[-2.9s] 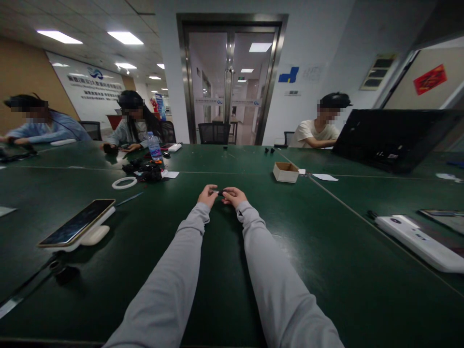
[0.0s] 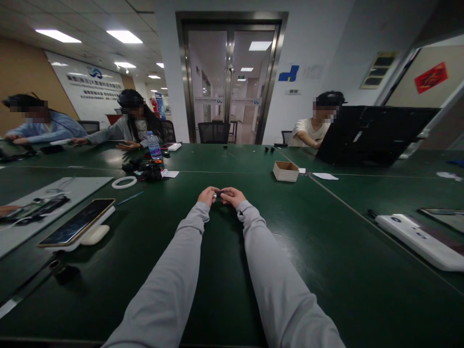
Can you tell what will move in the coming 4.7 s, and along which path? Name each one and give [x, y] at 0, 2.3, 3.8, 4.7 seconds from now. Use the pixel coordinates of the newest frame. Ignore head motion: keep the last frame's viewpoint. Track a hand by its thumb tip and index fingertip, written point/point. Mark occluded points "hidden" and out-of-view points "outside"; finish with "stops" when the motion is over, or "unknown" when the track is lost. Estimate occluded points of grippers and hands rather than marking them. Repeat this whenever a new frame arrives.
small black plastic part: [218, 195] [219, 196] [361, 252] [358, 253]
small black plastic part: [64, 272] [64, 272] hidden [206, 192]
right hand: [219, 195]/[222, 191] [220, 196]/[223, 191] [364, 252]/[353, 243] [360, 247]/[354, 244]

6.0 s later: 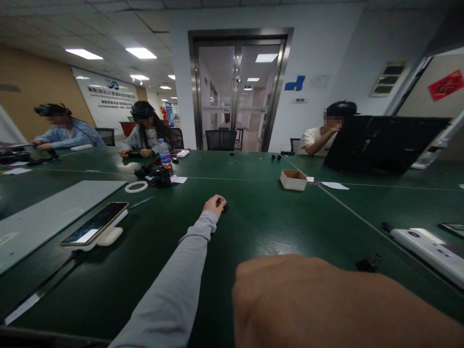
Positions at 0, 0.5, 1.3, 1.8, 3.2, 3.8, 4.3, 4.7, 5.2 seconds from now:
small black plastic part: [221, 204] [225, 202] [230, 200] stops
right hand: [202, 347]/[177, 329] [228, 188]/[224, 187] [233, 197]/[234, 194] [233, 197]/[237, 194] [232, 198]/[235, 194] [232, 200]/[234, 194] [232, 202]/[233, 195] [232, 204]/[234, 195] [233, 197]/[234, 197]

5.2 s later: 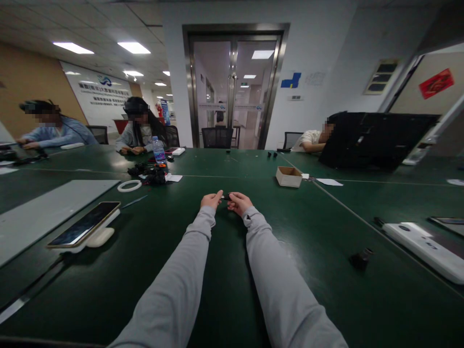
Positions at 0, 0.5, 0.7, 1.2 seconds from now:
left hand: [222, 191]/[220, 202] [226, 193]/[225, 192] [225, 193]/[224, 195] [221, 190]/[221, 198]

